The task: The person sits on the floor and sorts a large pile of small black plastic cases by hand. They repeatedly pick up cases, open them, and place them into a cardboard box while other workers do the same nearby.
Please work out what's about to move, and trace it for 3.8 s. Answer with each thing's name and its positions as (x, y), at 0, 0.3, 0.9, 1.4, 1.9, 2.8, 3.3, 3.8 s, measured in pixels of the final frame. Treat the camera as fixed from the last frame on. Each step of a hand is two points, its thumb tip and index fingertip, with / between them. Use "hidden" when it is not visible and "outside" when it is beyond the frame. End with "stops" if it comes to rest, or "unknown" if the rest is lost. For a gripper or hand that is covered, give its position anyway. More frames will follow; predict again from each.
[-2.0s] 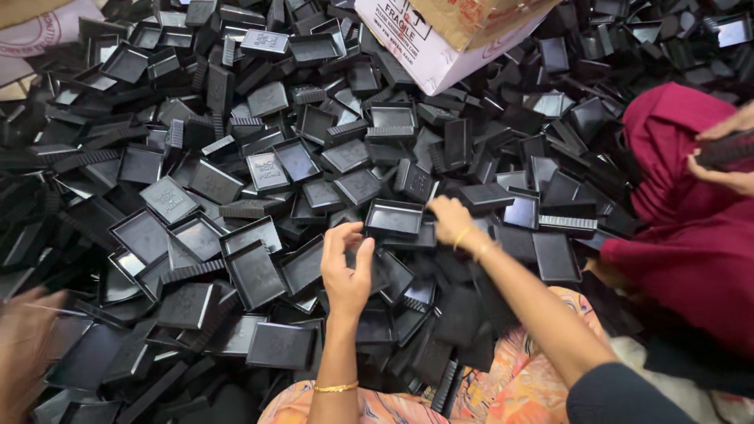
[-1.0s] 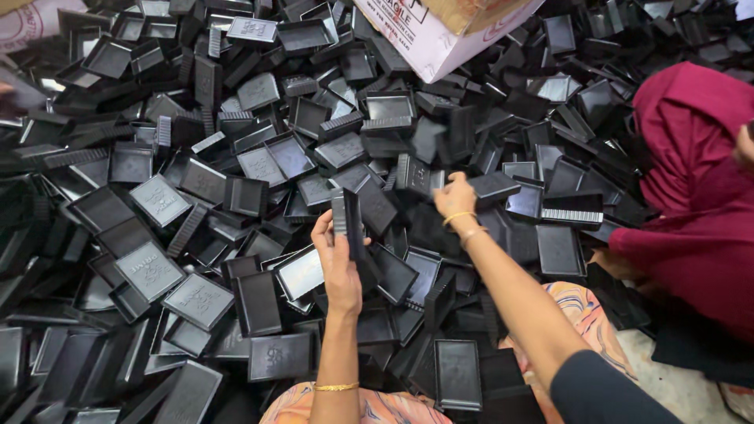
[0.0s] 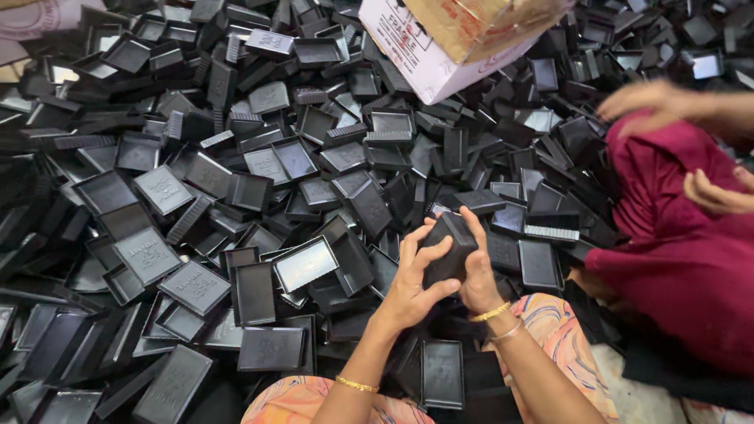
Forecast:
black plastic case half with ribbed edge: (445, 250) (438, 248) (467, 236) outside hidden hidden hidden hidden
black plastic case half: (456, 241) (454, 238) (473, 231) outside hidden hidden hidden hidden
black plastic case half with ribbed edge: hidden hidden hidden hidden hidden (189, 263) (172, 279) (185, 267)
left hand: (458, 287)/(450, 244) (451, 290)/(443, 246) (454, 268)/(442, 237) (386, 234)/(357, 206) (323, 227)/(312, 217) (203, 269)/(168, 267) (181, 285)/(151, 283) (197, 271)/(161, 269)
right hand: (480, 255)/(461, 207) (458, 275)/(455, 214) (507, 218)/(471, 199) outside (398, 186)/(401, 170) (319, 294)/(294, 262) (437, 191)/(438, 158) (308, 273)/(304, 257)

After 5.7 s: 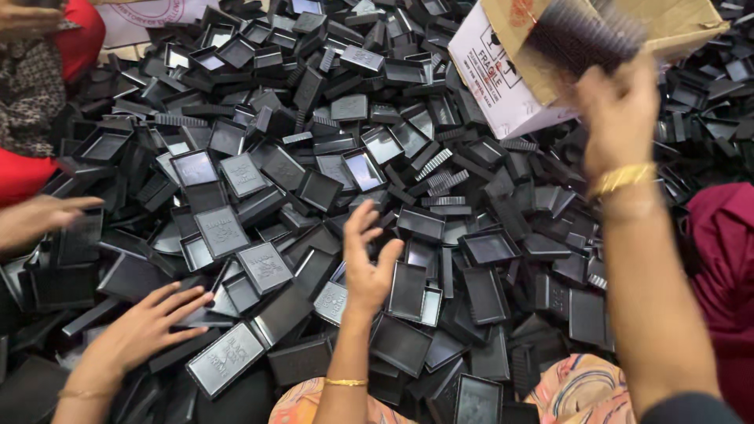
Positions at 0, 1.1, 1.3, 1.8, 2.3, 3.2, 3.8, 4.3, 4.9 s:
black plastic case half with ribbed edge: hidden (314, 222) (339, 216) (421, 245) (428, 252) hidden hidden hidden hidden
black plastic case half: hidden hidden (389, 241) (437, 239) (441, 241) hidden hidden hidden hidden
black plastic case half: hidden hidden hidden hidden hidden hidden (428, 227) (483, 307) (467, 294)
black plastic case half: hidden hidden hidden hidden hidden hidden hidden (376, 211) (418, 277)
left hand: (400, 243)/(371, 207) (338, 227)/(307, 216) (359, 229)/(327, 213) (426, 274)/(417, 235) (434, 277)/(428, 238) (368, 230)/(366, 222) (393, 225)/(370, 211) (382, 228)/(375, 220) (489, 329)/(458, 284)
right hand: (571, 97)/(596, 83) (396, 254)/(384, 233) (399, 264)/(390, 230) (447, 269)/(473, 198) (453, 252)/(486, 195) (440, 192)/(442, 182) (414, 242)/(430, 206) (493, 312)/(493, 279) (480, 328)/(482, 275)

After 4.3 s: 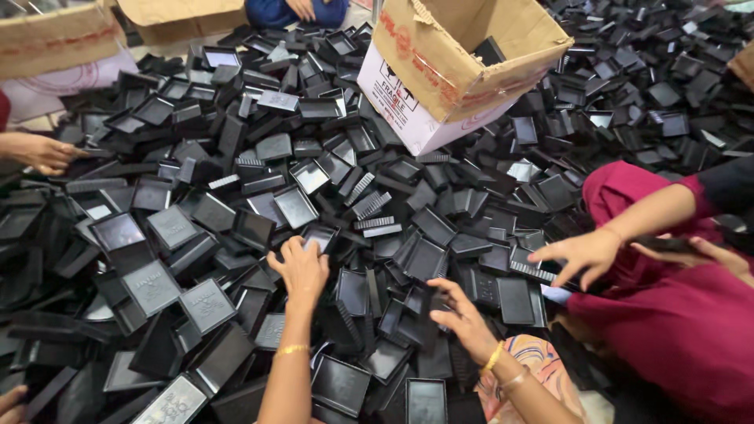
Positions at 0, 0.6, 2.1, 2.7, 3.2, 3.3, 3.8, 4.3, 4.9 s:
black plastic case half: (426, 312) (403, 302) hidden hidden hidden hidden hidden hidden hidden
black plastic case half: (316, 241) (351, 295) hidden hidden hidden hidden hidden hidden hidden
black plastic case half with ribbed edge: hidden hidden hidden (353, 263) (351, 303) (355, 314) (387, 298) (375, 279) (390, 270)
black plastic case half: hidden hidden hidden hidden (388, 299) (379, 308) (396, 281) (387, 269) (393, 273)
left hand: (325, 256)/(316, 250) (424, 331)/(389, 295) (343, 277)/(334, 264) (357, 282)/(345, 261) (319, 287)/(328, 281) (332, 284)/(341, 280) (388, 282)/(372, 283) (385, 299)/(375, 269) (377, 287)/(367, 269)
right hand: (435, 315)/(431, 284) (421, 333)/(417, 282) (370, 244)/(368, 218) (363, 290)/(361, 271) (392, 323)/(385, 281) (389, 335)/(374, 281) (395, 280)/(397, 252) (397, 293)/(393, 249) (410, 277)/(403, 253)

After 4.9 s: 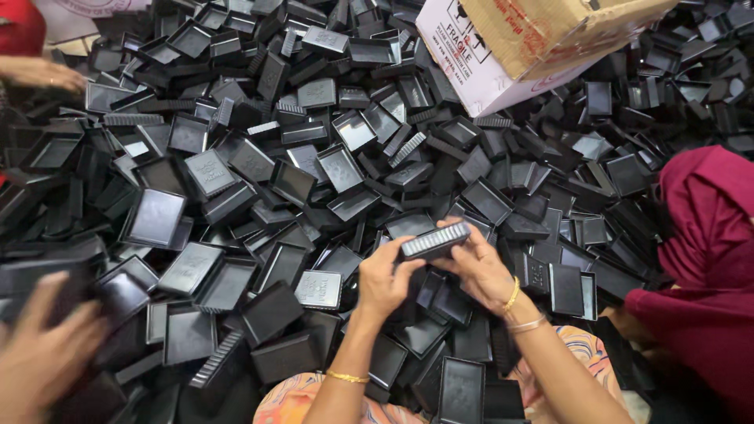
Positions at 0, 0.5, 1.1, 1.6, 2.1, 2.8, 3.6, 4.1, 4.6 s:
black plastic case half with ribbed edge: hidden hidden (399, 226) (359, 221) (359, 229) (401, 234) (415, 240) (435, 231) hidden
black plastic case half: hidden hidden hidden hidden hidden (416, 221) (428, 224) (439, 236) hidden
left hand: (420, 258)/(411, 238) (400, 244)/(387, 222) (406, 250)/(392, 219) (373, 234)/(349, 209) (376, 238)/(348, 213) (416, 251)/(399, 217) (419, 266)/(410, 225) (421, 253)/(415, 226) (386, 231)/(380, 218)
right hand: (454, 251)/(449, 224) (475, 162)/(493, 152) (412, 235)/(416, 195) (415, 253)/(404, 238) (387, 260)/(391, 220) (423, 243)/(419, 207) (436, 254)/(447, 198) (453, 233)/(446, 212) (445, 200)/(457, 185)

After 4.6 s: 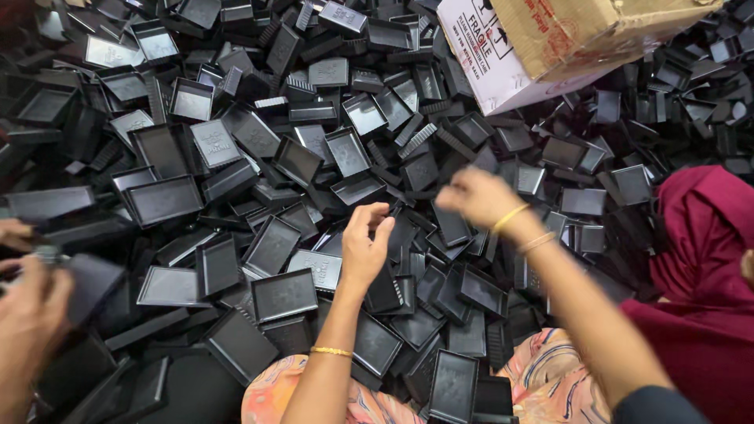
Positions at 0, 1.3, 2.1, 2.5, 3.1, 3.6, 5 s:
black plastic case: hidden (412, 228) (435, 214) outside hidden hidden hidden
black plastic case half with embossed lettering: hidden hidden hidden hidden (363, 196) (351, 194) (428, 214)
black plastic case half: hidden hidden hidden hidden hidden (392, 201) (433, 218)
left hand: (388, 221)/(383, 208) (405, 252)/(407, 213) (424, 234)/(415, 210) (370, 206)/(358, 190) (378, 209)/(343, 182) (366, 205)/(336, 181) (413, 234)/(407, 203)
right hand: (449, 195)/(462, 182) (426, 252)/(437, 183) (456, 213)/(449, 197) (550, 78)/(556, 70) (378, 208)/(372, 195) (379, 222)/(385, 208) (454, 215)/(451, 183)

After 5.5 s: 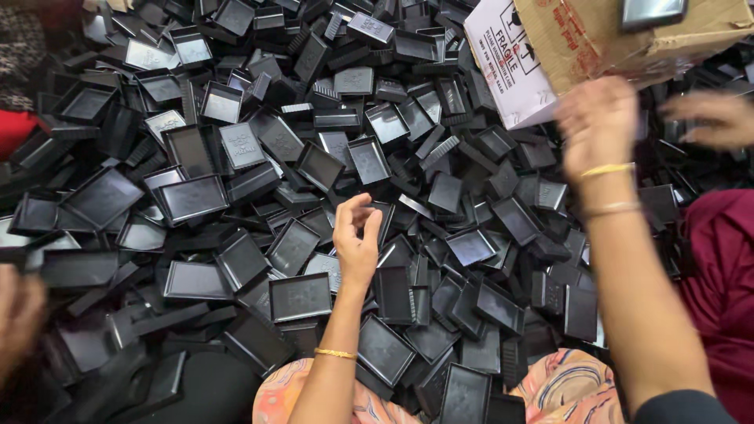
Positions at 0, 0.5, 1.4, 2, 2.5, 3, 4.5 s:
black plastic case half with ribbed edge: hidden (378, 218) (359, 207) (380, 201) (426, 223) (446, 218) hidden
black plastic case half: hidden hidden (434, 182) (442, 214) (441, 218) (450, 223) hidden
left hand: (378, 212)/(368, 196) (386, 223)/(375, 209) (378, 211)/(326, 187) (386, 208)/(366, 183) (437, 244)/(433, 211) (422, 230)/(410, 208) (366, 211)/(347, 190)
right hand: (562, 110)/(555, 107) (409, 232)/(413, 228) (419, 190)/(432, 170) (444, 229)/(450, 179) (437, 249)/(443, 193) (464, 223)/(466, 201) (411, 245)/(414, 220)

